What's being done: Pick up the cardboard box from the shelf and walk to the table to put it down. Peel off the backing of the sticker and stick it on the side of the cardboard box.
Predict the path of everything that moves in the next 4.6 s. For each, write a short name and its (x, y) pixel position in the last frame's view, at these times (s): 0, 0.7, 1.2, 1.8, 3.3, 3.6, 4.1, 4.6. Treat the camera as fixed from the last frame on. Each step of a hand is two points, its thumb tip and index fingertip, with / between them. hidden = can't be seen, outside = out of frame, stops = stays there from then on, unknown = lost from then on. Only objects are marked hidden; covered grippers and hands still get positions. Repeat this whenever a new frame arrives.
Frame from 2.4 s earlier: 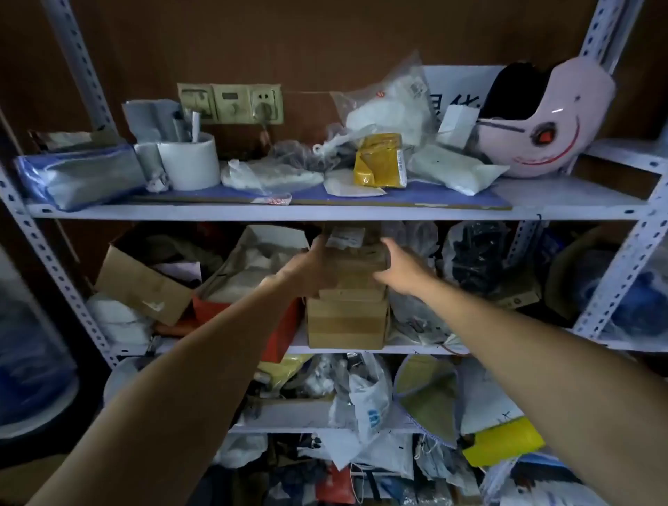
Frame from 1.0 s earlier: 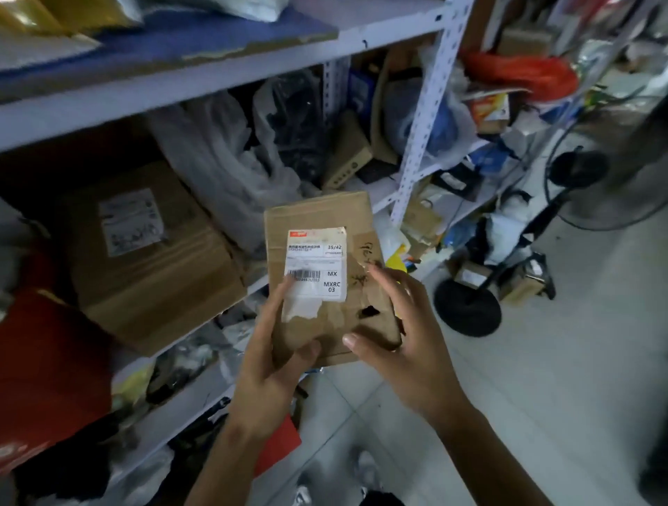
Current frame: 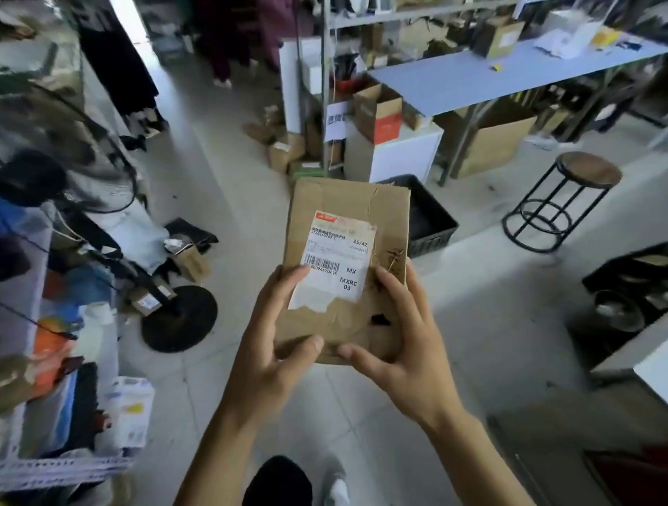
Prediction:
small taped cardboard box: (344, 269) (506, 151) (592, 107) (612, 45) (510, 34) (497, 59) (506, 61) (492, 64)
left hand: (317, 340)/(313, 269) (480, 173)/(489, 137) (571, 125)/(574, 84) (599, 58)/(606, 36) (517, 40)/(509, 32) (503, 64)/(496, 60) (523, 70)/(511, 65) (496, 72)/(492, 61)
right hand: (339, 347)/(373, 268) (489, 176)/(528, 150) (584, 125)/(610, 109) (609, 57)/(627, 42) (522, 38)/(515, 29) (510, 62)/(501, 55) (517, 59)/(507, 58) (503, 67)/(498, 56)

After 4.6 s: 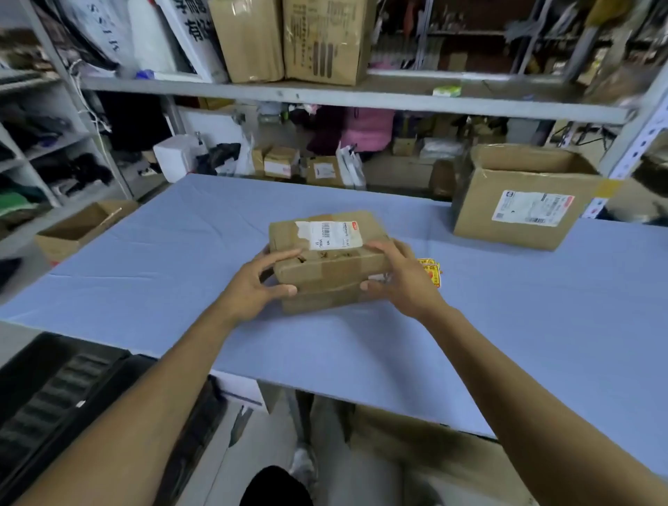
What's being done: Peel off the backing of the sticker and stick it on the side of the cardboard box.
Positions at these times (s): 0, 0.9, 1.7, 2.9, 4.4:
yellow and red fragile sticker: (430, 274) (425, 276) (433, 284) (398, 309) (399, 313)
left hand: (295, 293)/(301, 253) (394, 313)/(391, 292) (391, 303)/(389, 303) (393, 315)/(396, 311) (394, 316)/(396, 314)
right hand: (360, 287)/(367, 246) (423, 273)/(442, 280) (443, 284)/(440, 290) (403, 316)/(405, 319) (405, 319)/(397, 324)

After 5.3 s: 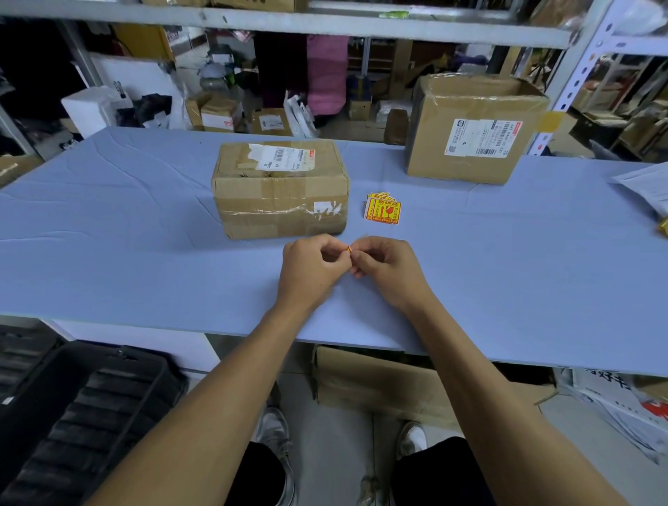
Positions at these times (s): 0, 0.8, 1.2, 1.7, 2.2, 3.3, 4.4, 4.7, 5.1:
white sticker backing paper: hidden hidden hidden hidden hidden hidden (422, 264) (419, 259) (415, 252)
right hand: (357, 253)/(347, 258) (357, 254)/(349, 259) (359, 254)/(349, 259) (362, 252)/(352, 260) (358, 255)/(351, 262) (361, 253)/(353, 261) (449, 270)/(442, 281) (397, 255)/(396, 260) (342, 253)/(346, 256)

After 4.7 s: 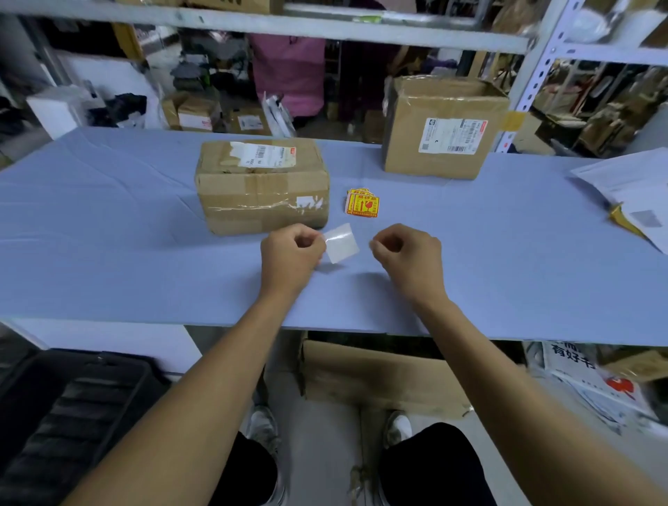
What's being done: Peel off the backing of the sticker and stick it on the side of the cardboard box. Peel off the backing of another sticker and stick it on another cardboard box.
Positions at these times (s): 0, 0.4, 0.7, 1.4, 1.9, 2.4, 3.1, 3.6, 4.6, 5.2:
yellow and red fragile sticker: (340, 243) (323, 236) (319, 228) (313, 215) (311, 211) stops
left hand: (318, 241)/(325, 242) (318, 238)/(320, 240) (302, 223)/(294, 210) (300, 210)/(297, 208) (299, 199)/(289, 204) (299, 200)/(290, 207) (307, 193)/(266, 162) (309, 201)/(264, 166) (300, 201)/(269, 169) (378, 258)/(377, 220)
right hand: (376, 244)/(375, 249) (324, 244)/(328, 247) (332, 230)/(331, 236) (322, 207)/(323, 219) (320, 197)/(325, 214) (321, 198)/(326, 215) (316, 197)/(324, 198) (307, 203)/(324, 159) (316, 203)/(322, 163) (401, 250)/(401, 237)

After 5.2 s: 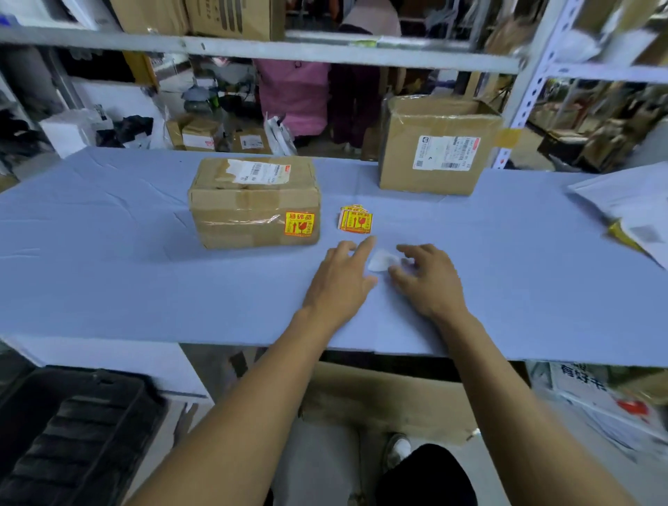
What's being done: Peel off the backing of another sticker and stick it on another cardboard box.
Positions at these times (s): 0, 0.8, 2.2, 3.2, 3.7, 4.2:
white sticker backing paper: (383, 261) (419, 309) (425, 209) hidden hidden hidden
left hand: (371, 275)/(369, 236) (413, 307)/(416, 300) (417, 204)/(420, 204) (397, 95)/(397, 111) (231, 192)/(222, 157) (230, 219)/(226, 171)
right hand: (394, 266)/(394, 253) (424, 309)/(420, 306) (429, 213)/(423, 213) (465, 99)/(466, 110) (339, 168)/(339, 163) (298, 210)/(293, 169)

